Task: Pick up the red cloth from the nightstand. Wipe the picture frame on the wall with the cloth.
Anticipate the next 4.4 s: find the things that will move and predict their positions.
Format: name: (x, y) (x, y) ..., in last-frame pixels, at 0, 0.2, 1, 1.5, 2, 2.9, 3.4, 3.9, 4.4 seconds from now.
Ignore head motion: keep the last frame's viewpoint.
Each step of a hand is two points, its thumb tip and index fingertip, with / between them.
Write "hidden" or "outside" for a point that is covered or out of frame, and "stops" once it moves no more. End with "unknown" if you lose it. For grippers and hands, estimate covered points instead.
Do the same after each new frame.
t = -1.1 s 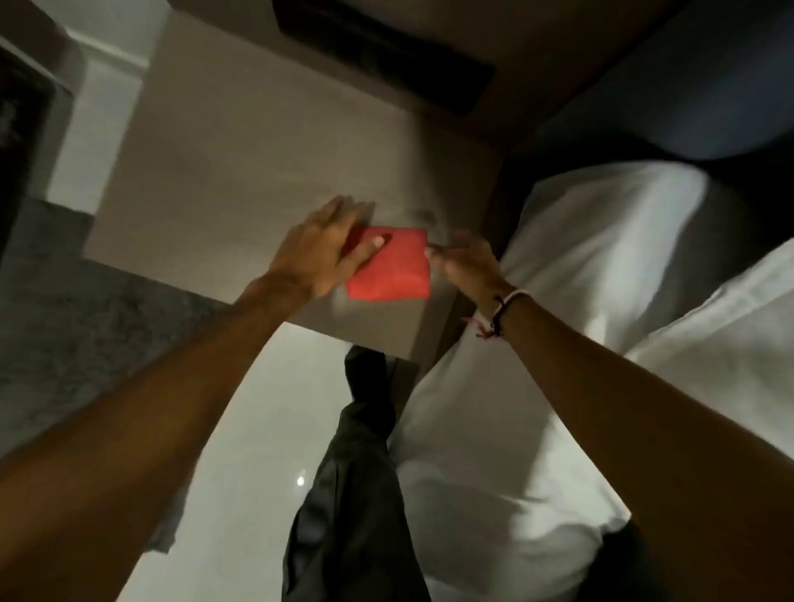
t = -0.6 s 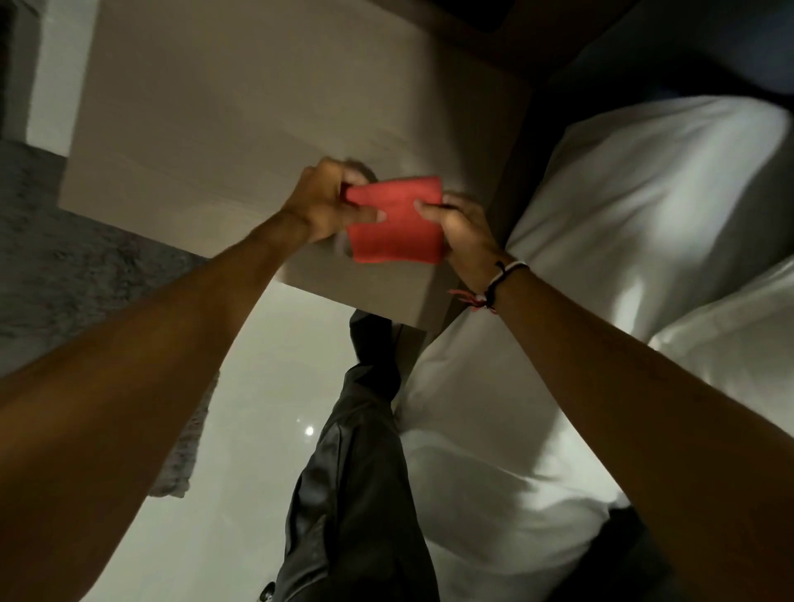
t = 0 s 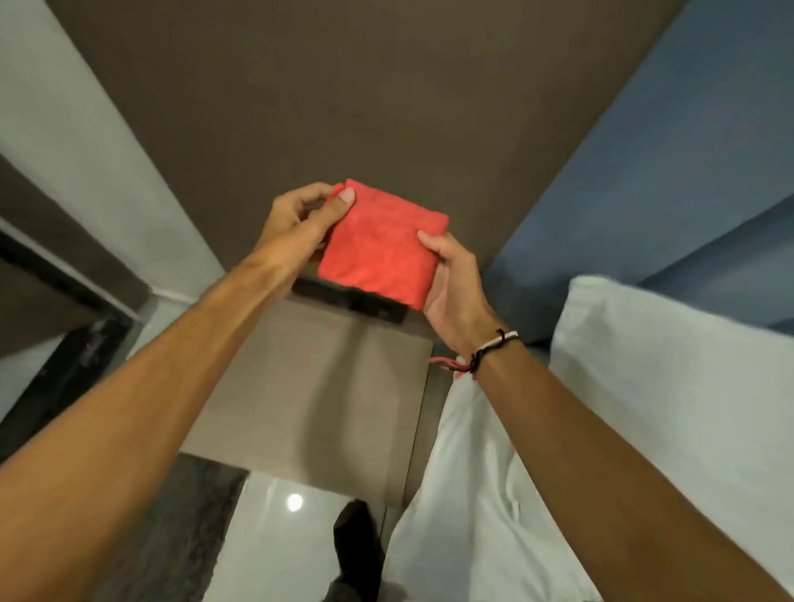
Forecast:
red cloth: (382, 245) (478, 56) hidden hidden hidden hidden hidden hidden hidden
left hand: (357, 190)/(363, 202) outside unknown
right hand: (420, 239)/(412, 226) (539, 55)/(507, 43) unknown

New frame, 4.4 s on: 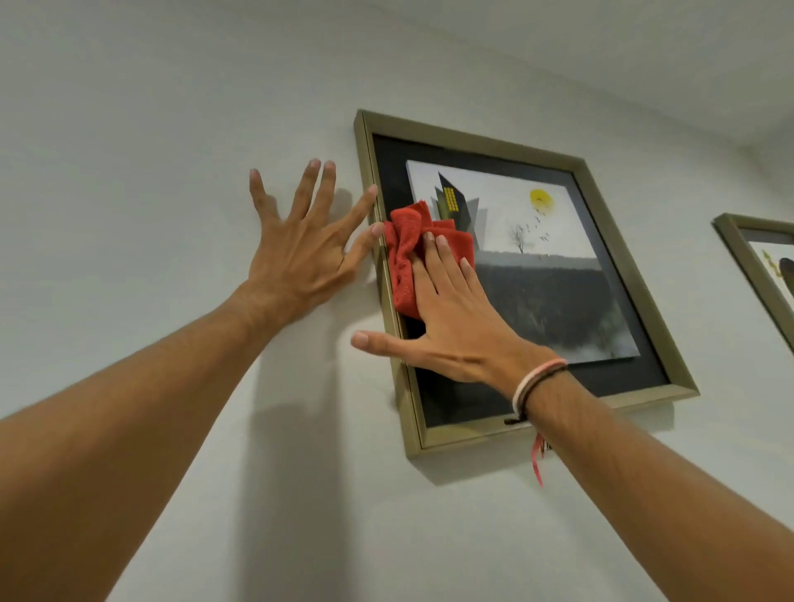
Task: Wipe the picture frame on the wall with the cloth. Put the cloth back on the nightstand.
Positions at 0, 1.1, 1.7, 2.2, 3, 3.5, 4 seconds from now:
red cloth: (422, 254) (526, 397) (450, 401) (508, 392) hidden hidden hidden
left hand: (379, 236)/(371, 178) (414, 356)/(387, 278) (416, 357)/(388, 280) (414, 351)/(385, 279) unknown
right hand: (362, 342)/(413, 247) (521, 460)/(519, 393) (443, 453)/(447, 422) (534, 421)/(525, 405) unknown

